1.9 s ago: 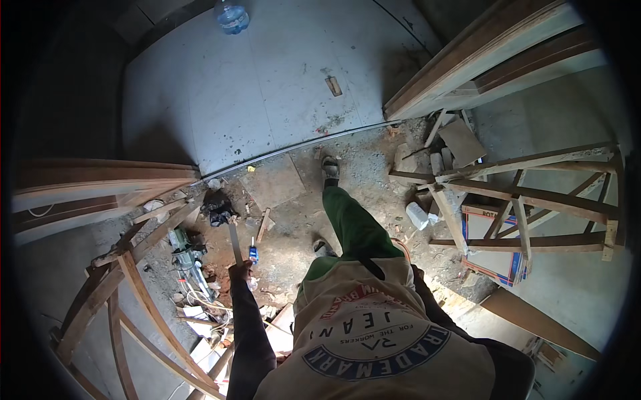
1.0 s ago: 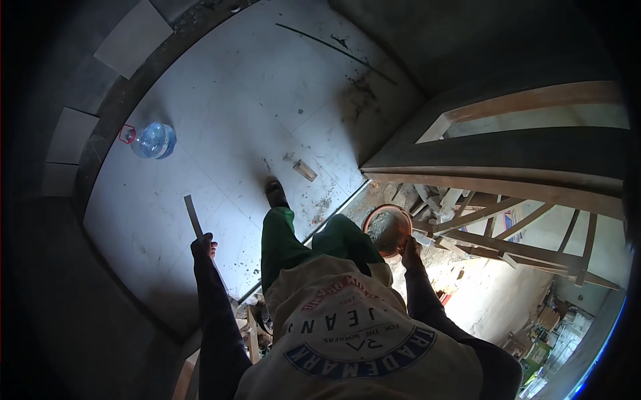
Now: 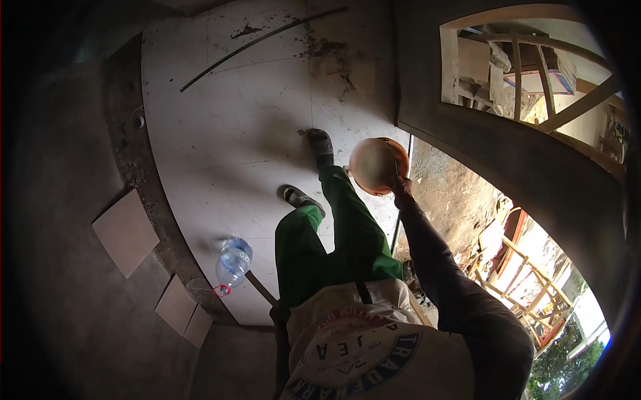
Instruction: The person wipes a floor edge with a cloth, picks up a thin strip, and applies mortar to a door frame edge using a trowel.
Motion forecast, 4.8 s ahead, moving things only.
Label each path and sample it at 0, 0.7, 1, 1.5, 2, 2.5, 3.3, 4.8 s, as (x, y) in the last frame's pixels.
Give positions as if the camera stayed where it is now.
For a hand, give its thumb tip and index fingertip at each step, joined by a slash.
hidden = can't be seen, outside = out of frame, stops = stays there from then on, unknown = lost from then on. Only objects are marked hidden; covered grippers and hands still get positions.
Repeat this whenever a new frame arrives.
orange mortar bucket: (379, 166) (354, 125) stops
thin tile strip: (260, 288) (243, 264) (235, 253) (332, 118) (344, 111) (340, 129) stops
left hand: (288, 297)/(290, 299) (248, 296)/(247, 299) (248, 271)/(246, 274) (326, 142)/(322, 143) (340, 132)/(336, 126) (265, 213)/(258, 207) (255, 245)/(249, 227) (163, 206)/(165, 202)
right hand: (390, 174)/(388, 176) (344, 133)/(345, 134) (326, 189)/(334, 183) (332, 214)/(346, 205) (332, 217)/(349, 209) (323, 210)/(332, 199) (318, 254)/(331, 248) (304, 192)/(305, 195)

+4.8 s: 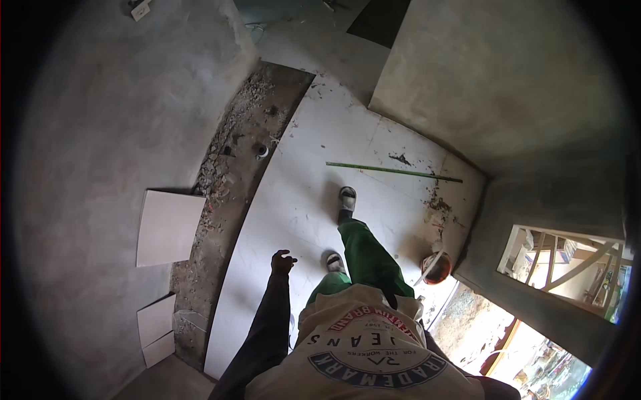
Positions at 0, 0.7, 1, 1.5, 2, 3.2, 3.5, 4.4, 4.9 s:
rectangular plastering trowel: hidden (408, 47) (408, 47) (408, 47) (408, 47) (408, 47) (408, 47) (418, 42) (423, 36)
left hand: (292, 258)/(292, 255) (281, 206)/(283, 207) (261, 115)/(262, 116) (271, 50)/(271, 52) (303, 14)/(302, 18) outside/(370, 3) (394, 15)/(384, 16) (412, 45)/(410, 43) (414, 41)/(413, 39)
right hand: (417, 303)/(414, 305) (370, 94)/(369, 99) (389, 141)/(393, 146) (360, 81)/(360, 89) (375, 35)/(373, 40) (421, 41)/(417, 45) (429, 50)/(426, 55) (423, 56)/(424, 57) (428, 48)/(426, 49)

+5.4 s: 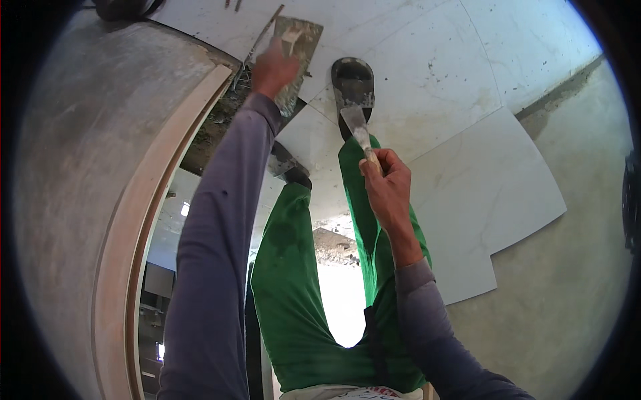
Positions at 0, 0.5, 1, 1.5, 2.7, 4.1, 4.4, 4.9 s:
narrow putty knife: (362, 135) (358, 132) (348, 140) (346, 144) hidden (544, 319) (572, 270) (622, 201)
rectangular plastering trowel: (292, 58) (294, 81) (306, 133) (304, 50) (297, 22) (297, 22) (297, 22) hidden
left hand: (296, 57)/(280, 43) (293, 51)/(280, 47) (310, 107)/(289, 97) (315, 43)/(296, 30) (248, 305)/(247, 284) (417, 225)/(384, 184) (453, 106)/(417, 85) unknown
right hand: (364, 160)/(365, 160) (357, 156)/(362, 155) (351, 159)/(352, 160) (352, 164)/(354, 163) (358, 282)/(369, 269) (521, 346)/(525, 325) (558, 297)/(555, 279) (606, 220)/(601, 214)

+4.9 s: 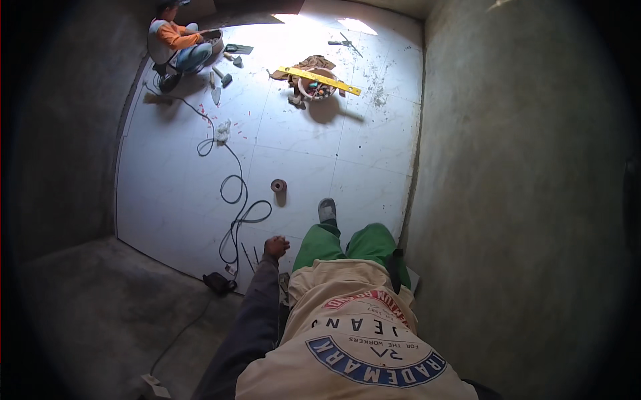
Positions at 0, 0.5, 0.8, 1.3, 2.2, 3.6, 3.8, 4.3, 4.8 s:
narrow putty knife: (408, 255) (426, 190) (433, 155) (403, 134) (347, 101) (360, 95) (355, 95) (355, 69) (384, 81)
brown cloth: (309, 65) (309, 65) (309, 65) (309, 65) (309, 65) (303, 74) (303, 54) outside outside
left hand: (288, 240)/(287, 238) (296, 198)/(295, 197) (304, 191)/(303, 196) (283, 140)/(284, 146) (286, 90)/(285, 95) (294, 83)/(289, 88) (289, 60)/(287, 64) outside (208, 41)/(199, 46)
right hand: (404, 275)/(404, 274) (406, 233)/(407, 233) (425, 169)/(424, 171) (406, 125)/(408, 132) (351, 100)/(354, 102) (358, 95)/(359, 97) (355, 95)/(357, 97) (354, 71)/(357, 77) (387, 87)/(391, 91)

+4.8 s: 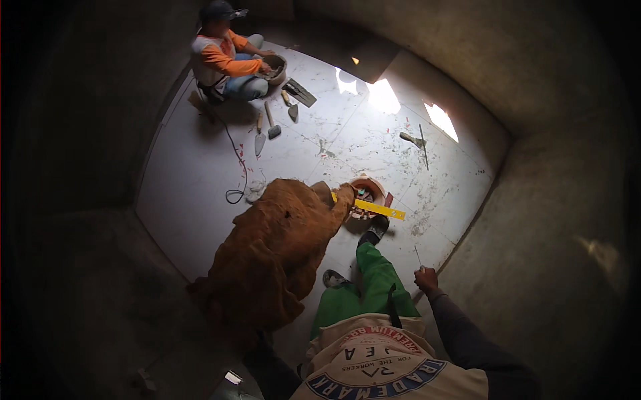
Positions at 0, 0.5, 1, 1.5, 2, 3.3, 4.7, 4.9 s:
narrow putty knife: (419, 260) hidden hidden hidden (251, 392) outside outside outside
brown cloth: (270, 255) (274, 344) (269, 382) outside outside outside outside outside
left hand: (212, 300)/(205, 281) (269, 344)/(265, 336) outside outside outside outside outside outside
right hand: (417, 270)/(417, 276) (341, 303)/(343, 301) (276, 350)/(264, 344) (286, 358)/(284, 356) (265, 395)/(265, 394) outside outside outside

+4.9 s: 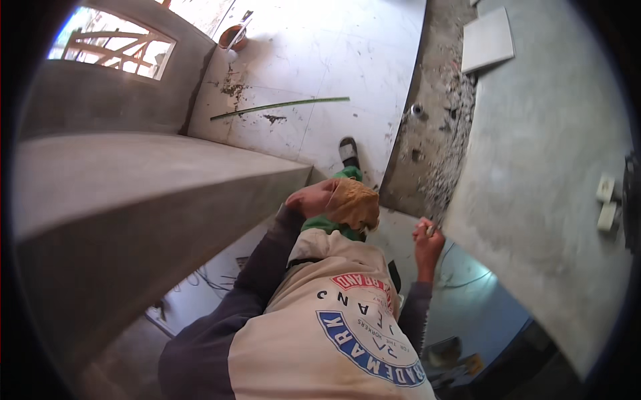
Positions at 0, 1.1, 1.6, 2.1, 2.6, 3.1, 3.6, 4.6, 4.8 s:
narrow putty knife: (434, 225) hidden outside outside outside outside outside (213, 24) (213, 25)
brown cloth: (354, 204) outside outside hidden hidden hidden hidden (228, 38) (227, 38)
left hand: (344, 193)/(355, 183) outside outside unknown
right hand: (422, 224)/(421, 222) (426, 52)/(424, 56) outside outside outside outside outside (214, 22)/(213, 25) (213, 23)/(212, 25)

